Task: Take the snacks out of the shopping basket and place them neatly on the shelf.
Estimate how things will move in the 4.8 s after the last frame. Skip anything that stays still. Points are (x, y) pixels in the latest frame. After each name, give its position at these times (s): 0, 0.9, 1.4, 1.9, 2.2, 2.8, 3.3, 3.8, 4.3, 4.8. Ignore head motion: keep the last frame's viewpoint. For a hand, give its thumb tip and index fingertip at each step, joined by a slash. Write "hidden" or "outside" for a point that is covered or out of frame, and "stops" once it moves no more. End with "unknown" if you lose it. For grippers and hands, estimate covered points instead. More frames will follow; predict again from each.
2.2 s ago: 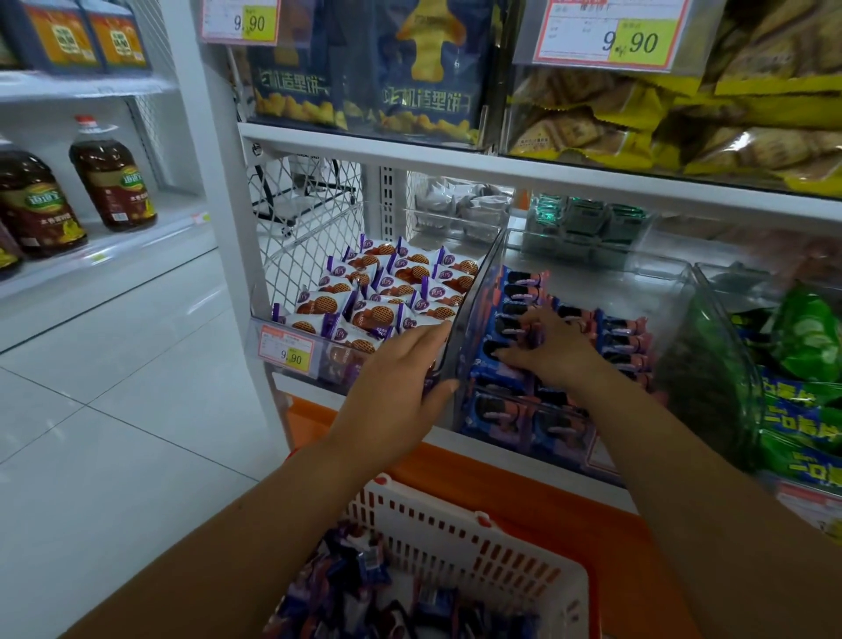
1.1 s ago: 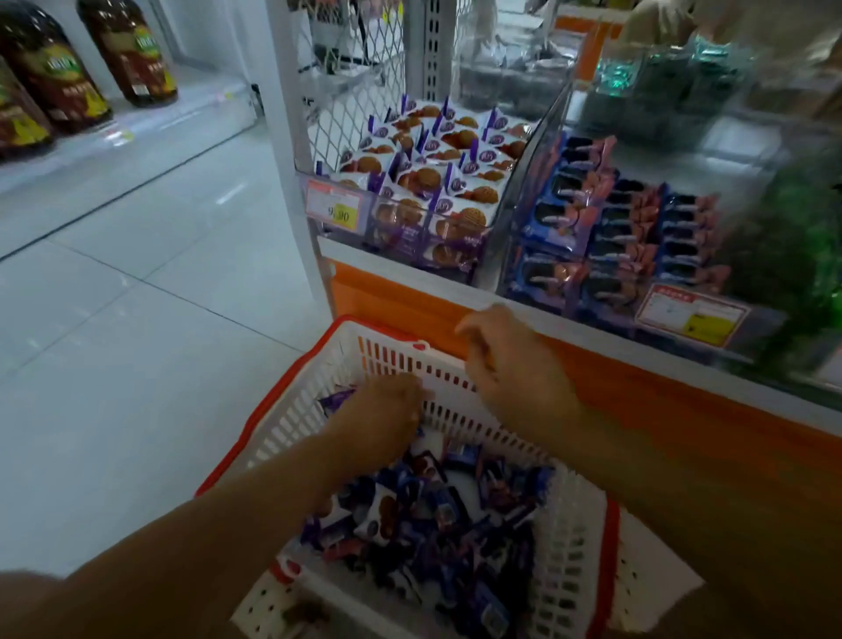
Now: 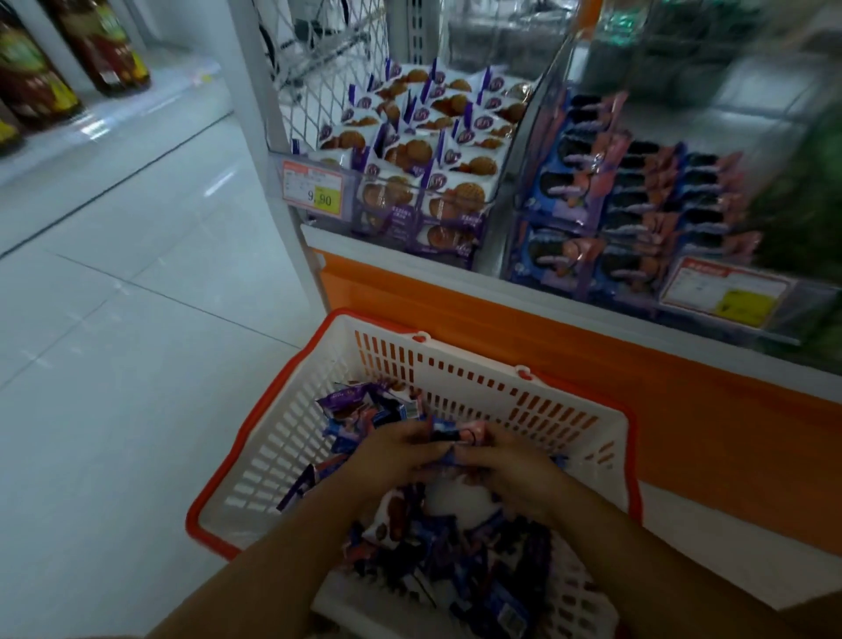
blue and pink cookie packet: (454, 437) (617, 177) (565, 213) stops
blue and pink cookie packet: hidden hidden hidden hidden hidden hidden (473, 469) (462, 421) (537, 366) (710, 91)
left hand: (448, 443)/(447, 431) (510, 208)/(503, 131) (502, 230)/(507, 148) (501, 230)/(503, 145) (478, 222)/(490, 158) (430, 505)/(437, 463) (439, 463)/(437, 463) (458, 430)/(465, 414) (519, 371)/(524, 353) (550, 136)/(541, 67)
right hand: (454, 446)/(450, 432) (615, 173)/(630, 158) (564, 192)/(579, 196) (550, 202)/(582, 163) (587, 121)/(615, 101) (494, 488)/(486, 445) (461, 481)/(476, 458) (472, 417)/(477, 397) (526, 383)/(535, 363) (689, 113)/(726, 112)

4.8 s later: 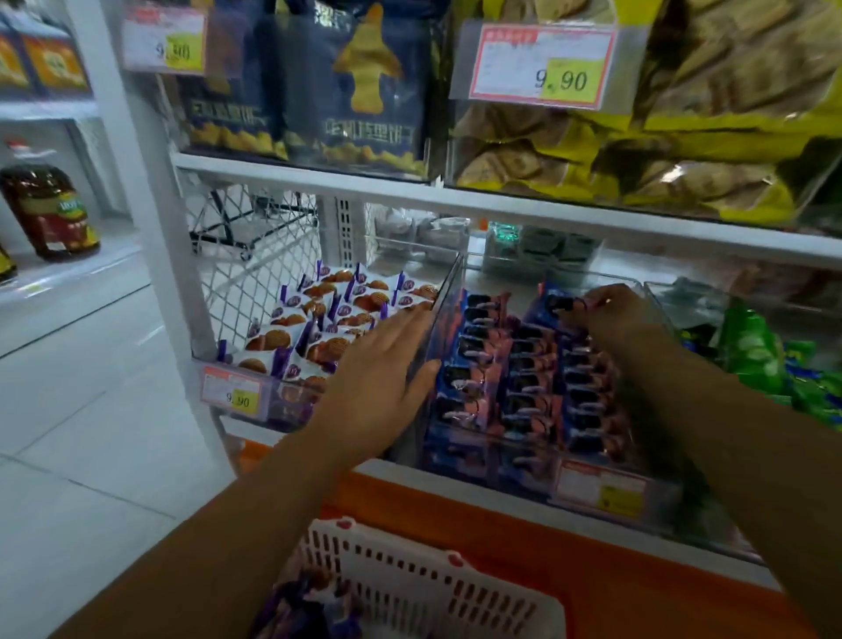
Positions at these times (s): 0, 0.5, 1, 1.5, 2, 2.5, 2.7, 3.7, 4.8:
blue and pink cookie packet: (559, 307) (526, 315) (532, 314) stops
blue and pink cookie packet: outside outside outside outside outside (394, 614) (415, 593) (567, 318) (533, 330)
left hand: (438, 356)/(428, 301) (432, 359)/(432, 313) (400, 440)/(403, 398) outside outside (374, 609)/(384, 605) (388, 578)/(402, 575) (430, 375)/(412, 308) outside/(379, 636)
right hand: (551, 317)/(576, 317) (527, 323)/(547, 321) (526, 327)/(540, 314) outside/(411, 638) outside (400, 599)/(395, 595) (417, 579)/(410, 573) (559, 323)/(571, 333) (437, 638)/outside

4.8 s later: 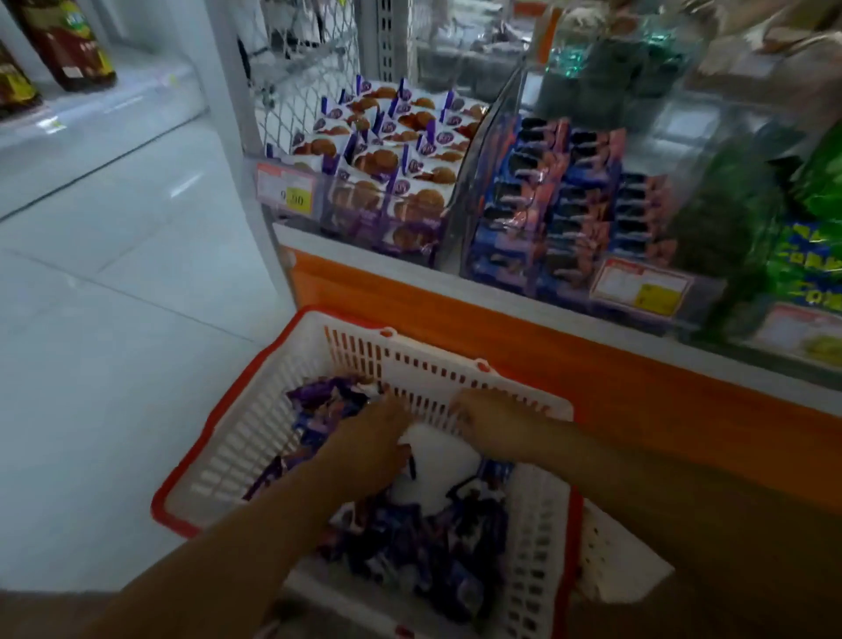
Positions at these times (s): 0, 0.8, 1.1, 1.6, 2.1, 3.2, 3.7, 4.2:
blue and pink cookie packet: (496, 469) (455, 440) (434, 444) (457, 403) (443, 398) (595, 174) (588, 175) (588, 175)
left hand: (410, 450)/(414, 415) (401, 473)/(400, 466) (418, 417)/(427, 427) (427, 381)/(442, 393) (430, 401)/(437, 382) (469, 195)/(472, 123) (455, 217)/(459, 164) (386, 478)/(394, 448)
right hand: (463, 417)/(455, 419) (440, 446)/(455, 458) (439, 455)/(425, 431) (458, 418)/(460, 395) (461, 396)/(459, 380) (577, 176)/(598, 186) (628, 110)/(668, 97) (463, 472)/(449, 447)

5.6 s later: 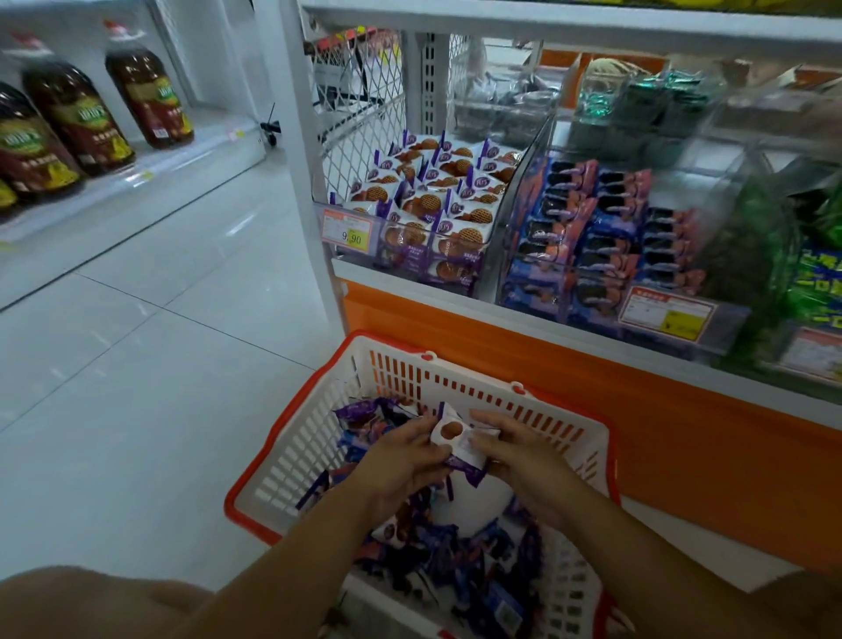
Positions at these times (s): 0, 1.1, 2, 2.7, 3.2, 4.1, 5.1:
white and purple biscuit packet: (460, 440) (450, 349) (412, 117) (409, 143) stops
white and purple biscuit packet: hidden hidden hidden hidden hidden (447, 447) (438, 352)
left hand: (450, 447)/(450, 421) (445, 345)/(447, 324) (349, 205)/(357, 180) (361, 233)/(361, 208) (409, 494)/(413, 459) (405, 453)/(400, 435) (433, 345)/(440, 341)
right hand: (467, 435)/(464, 414) (445, 347)/(443, 335) (412, 118)/(422, 99) (414, 112)/(409, 96) (462, 485)/(462, 468) (462, 440)/(459, 439) (447, 353)/(443, 336)

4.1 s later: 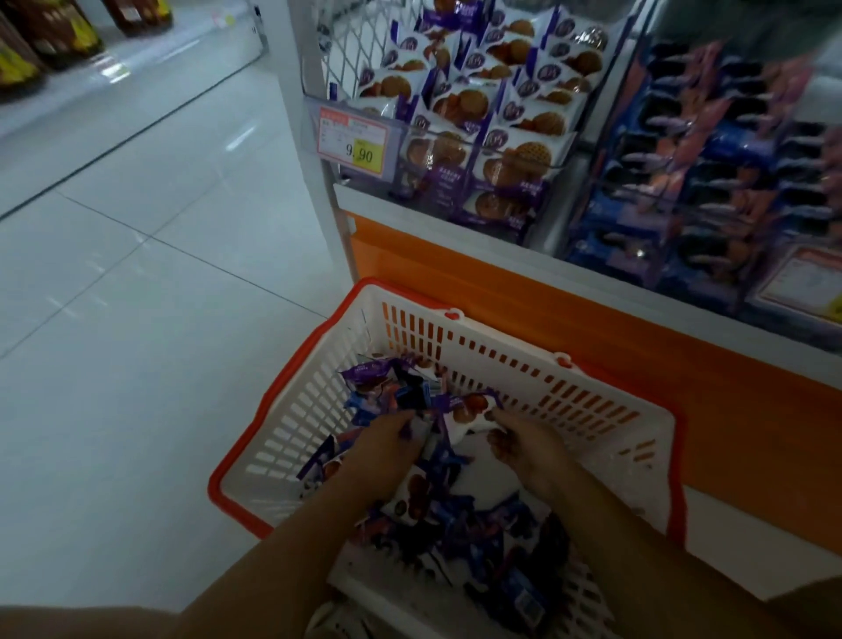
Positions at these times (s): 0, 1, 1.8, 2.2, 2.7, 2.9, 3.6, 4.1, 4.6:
white and purple biscuit packet: (468, 416) (475, 323) (440, 0) outside outside stops
blue and pink cookie packet: hidden (460, 458) (460, 458) (460, 458) (460, 458) (460, 458) (469, 445) (479, 446) (509, 386)
left hand: (422, 428)/(416, 403) (474, 321)/(481, 312) (360, 132)/(362, 72) (365, 138)/(365, 78) (418, 420)/(428, 387) (408, 484)/(419, 440) (428, 454)/(426, 433) (474, 445)/(474, 440) (501, 400)/(511, 395)
right hand: (488, 413)/(485, 411) (494, 334)/(488, 307) outside outside (485, 354)/(481, 336) (501, 472)/(504, 443) (466, 464)/(458, 461) (491, 447)/(489, 440) (537, 394)/(552, 367)

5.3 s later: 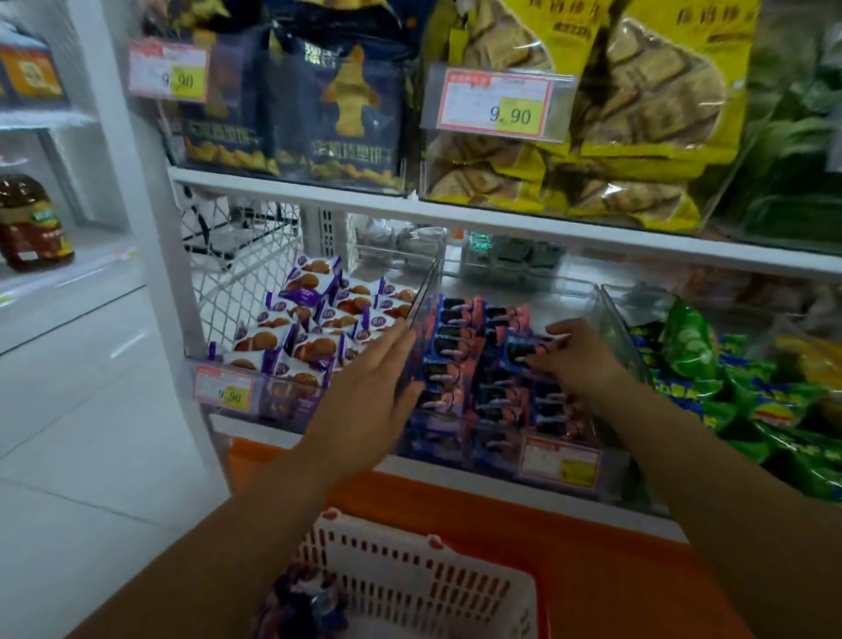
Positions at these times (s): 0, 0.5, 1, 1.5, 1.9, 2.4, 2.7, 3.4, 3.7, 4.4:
blue and pink cookie packet: (529, 352) (504, 365) stops
white and purple biscuit packet: hidden hidden hidden hidden outside (410, 601) (394, 542) (329, 437) (308, 438) (290, 285)
left hand: (421, 376)/(414, 317) (394, 397)/(392, 344) outside outside outside (375, 582)/(394, 596) (376, 530)/(382, 500) (309, 436)/(320, 424) (300, 440)/(306, 408) (237, 387)/(219, 328)
right hand: (518, 362)/(538, 345) (507, 344)/(545, 321) outside outside outside/(404, 635) (412, 606)/(414, 568) (412, 569)/(395, 529) (350, 441)/(341, 436) (299, 451)/(309, 411) (285, 281)/(320, 277)

